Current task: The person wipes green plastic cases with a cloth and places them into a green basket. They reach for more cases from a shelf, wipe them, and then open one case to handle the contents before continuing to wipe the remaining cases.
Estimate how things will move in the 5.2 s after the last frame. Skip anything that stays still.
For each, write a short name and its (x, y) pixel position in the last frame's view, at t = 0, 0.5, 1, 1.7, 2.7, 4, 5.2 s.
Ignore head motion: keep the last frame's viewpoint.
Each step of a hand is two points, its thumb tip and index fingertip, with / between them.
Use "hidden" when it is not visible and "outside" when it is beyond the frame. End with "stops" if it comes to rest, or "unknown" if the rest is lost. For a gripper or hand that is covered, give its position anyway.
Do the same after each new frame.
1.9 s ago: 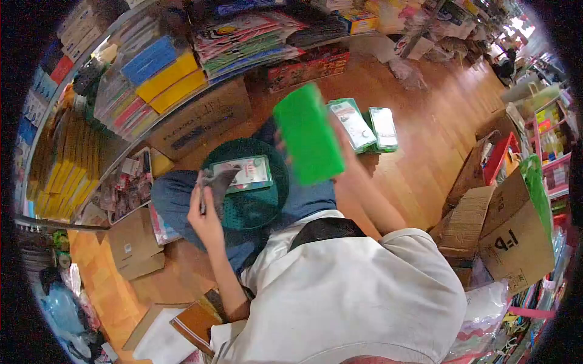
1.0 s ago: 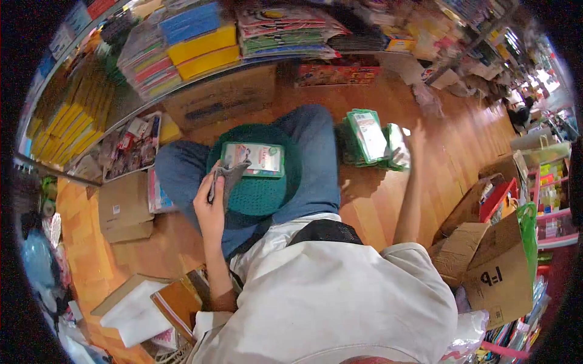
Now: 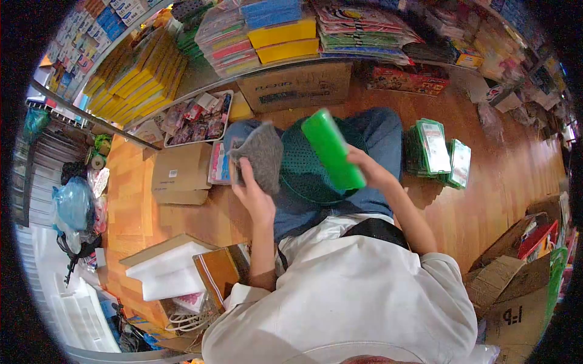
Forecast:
grey cloth: (261, 157) (340, 151) (340, 158) (348, 190) (355, 150) (338, 146) (363, 172)
green plastic case: (333, 151) (330, 156) (327, 157) (352, 137) (336, 150) (343, 156) (355, 151)
left hand: (240, 165)/(239, 156) (348, 169)/(361, 144) (340, 160)/(343, 136) (359, 195)/(356, 161) (356, 161)/(358, 133) (333, 158)/(331, 134) (360, 199)/(379, 168)
right hand: (347, 157)/(326, 144) (357, 147)/(326, 147) (356, 143)/(328, 144) (375, 127)/(339, 125) (365, 143)/(342, 137) (346, 149)/(347, 136) (375, 139)/(348, 137)

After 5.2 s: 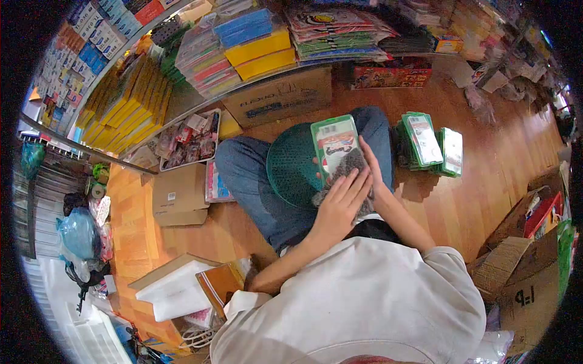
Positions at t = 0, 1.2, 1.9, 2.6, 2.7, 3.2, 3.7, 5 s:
grey cloth: (349, 175) (337, 143) (294, 142) (304, 165) (320, 184) (284, 148) (319, 192) (269, 187)
green plastic case: (339, 155) (330, 170) (324, 170) (330, 157) (343, 148) (312, 182) (335, 150) (440, 114)
left hand: (350, 202)/(364, 169) (341, 177)/(349, 136) (300, 149)/(296, 133) (306, 167)/(306, 157) (318, 180)/(319, 174) (283, 148)/(278, 130) (312, 175)/(311, 153) (249, 184)/(263, 170)
right hand: (357, 141)/(329, 143) (362, 152)/(340, 146) (343, 148)/(325, 148) (336, 150)/(348, 124) (347, 143)/(358, 123) (319, 185)/(309, 178) (348, 141)/(339, 138) (458, 120)/(435, 106)

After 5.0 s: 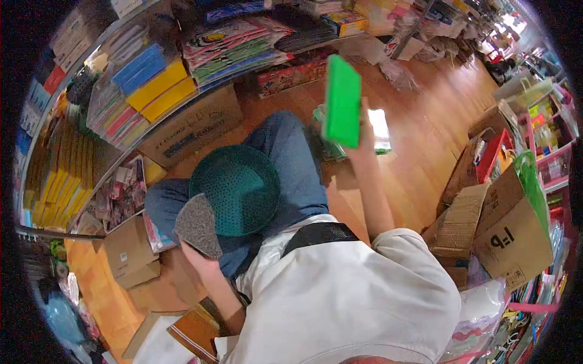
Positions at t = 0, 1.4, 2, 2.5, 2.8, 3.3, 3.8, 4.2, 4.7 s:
grey cloth: (198, 226) (207, 229) (205, 231) (205, 231) (208, 231) (206, 232) (204, 230) (202, 238) (209, 232)
green plastic case: (343, 101) (376, 126) (376, 129) hidden hidden hidden hidden hidden hidden
green plastic case: (339, 129) (339, 129) (335, 122) (376, 123) (378, 129) (378, 129) hidden hidden hidden
green plastic case: hidden hidden hidden (340, 126) (338, 124) (339, 119) (387, 115) (380, 122) (379, 127)
left hand: (179, 228)/(188, 211) (187, 230)/(196, 212) (185, 232)/(192, 215) (186, 232)/(193, 215) (185, 235)/(192, 221) (185, 234)/(191, 218) (185, 233)/(193, 218) (180, 231)/(186, 216) (208, 224)/(201, 221)
right hand: (367, 100)/(339, 94) (363, 126)/(377, 113) (328, 132)/(348, 103) (368, 127)/(393, 112) (334, 121)/(351, 99) (328, 127)/(341, 107) (374, 122)/(391, 108) (367, 124)/(384, 111) (269, 168)/(268, 154)

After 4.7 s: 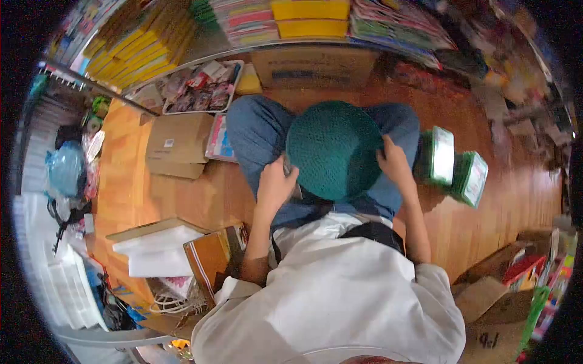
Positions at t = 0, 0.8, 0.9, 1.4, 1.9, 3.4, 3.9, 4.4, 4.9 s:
grey cloth: (291, 176) (330, 56) (328, 88) (365, 105) (363, 110) (367, 111) (362, 106) (362, 106) (362, 113)
round dark green basket: (334, 151) (348, 149) stops
stack of green plastic cases: (203, 1) (203, 1) (203, 1) (203, 1) outside outside outside (195, 11) (187, 41)
green plastic case: hidden hidden hidden hidden hidden hidden outside (198, 14) (187, 43)
left hand: (297, 167)/(289, 159) (325, 51)/(311, 33) (274, 24)/(251, 11) (208, 15)/outside (208, 17)/outside (207, 6)/outside (201, 11)/outside (194, 31)/(198, 13) (191, 67)/(181, 44)
right hand: (378, 153)/(383, 139) (319, 106)/(315, 74) (318, 102)/(315, 87) (356, 116)/(360, 106) (356, 116)/(359, 107) (357, 114)/(364, 106) (355, 109)/(358, 103) (354, 113)/(355, 105) (355, 117)/(355, 109)

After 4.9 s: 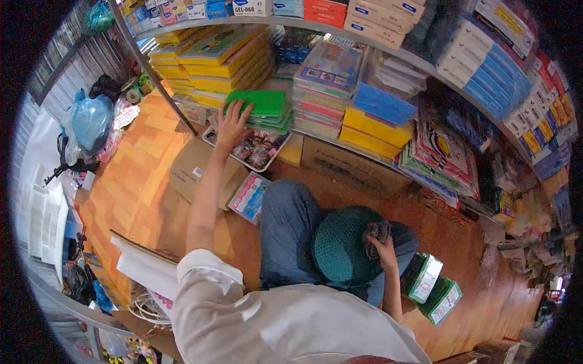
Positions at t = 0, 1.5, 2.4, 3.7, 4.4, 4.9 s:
grey cloth: (376, 235) (390, 249) (390, 217) (415, 258) (396, 248) (387, 249)
round dark green basket: (352, 246) (343, 259) (344, 262) (344, 256) stops
stack of green plastic cases: (260, 110) (358, 238) (356, 250) (346, 271) (342, 273) (342, 273)
green plastic case: (256, 102) (364, 222) (371, 208) (389, 234) (357, 239) (356, 238)
left hand: (250, 126)/(251, 103) (326, 239)/(325, 214) (311, 246)/(322, 226) (362, 265)/(361, 241) (349, 218)/(350, 204) (295, 82)/(291, 68)
right hand: (369, 237)/(372, 227) (381, 260)/(390, 243) (387, 226)/(394, 212) (407, 252)/(414, 244) (388, 247)/(395, 237) (376, 251)/(385, 240)

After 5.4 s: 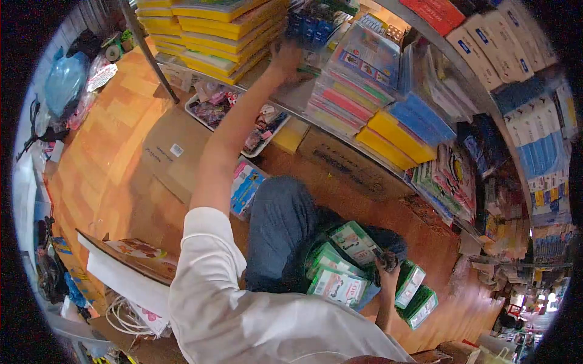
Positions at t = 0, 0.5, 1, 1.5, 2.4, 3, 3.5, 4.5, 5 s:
grey cloth: (387, 261) (389, 264) (389, 267) (379, 281) (367, 250) (366, 249) (365, 243) (369, 248) (370, 243)
green plastic case: (356, 244) (359, 245) (361, 248) (358, 256) (349, 262) hidden hidden hidden hidden
green plastic case: (308, 66) (293, 83) (282, 85) (377, 233) (353, 252) (349, 248) stops
left hand: (305, 76)/(298, 46) (291, 94)/(289, 63) (265, 98)/(263, 78) (373, 239)/(377, 225) (361, 145)/(361, 127) (364, 7)/outside outside (329, 11)/outside (345, 6)/outside
right hand: (376, 261)/(383, 254) (379, 264)/(385, 255) (380, 266)/(385, 259) (376, 283)/(382, 273) (369, 254)/(366, 237) (355, 251)/(358, 238) (354, 249)/(358, 236) (358, 248)/(361, 239) (358, 245)/(362, 235)

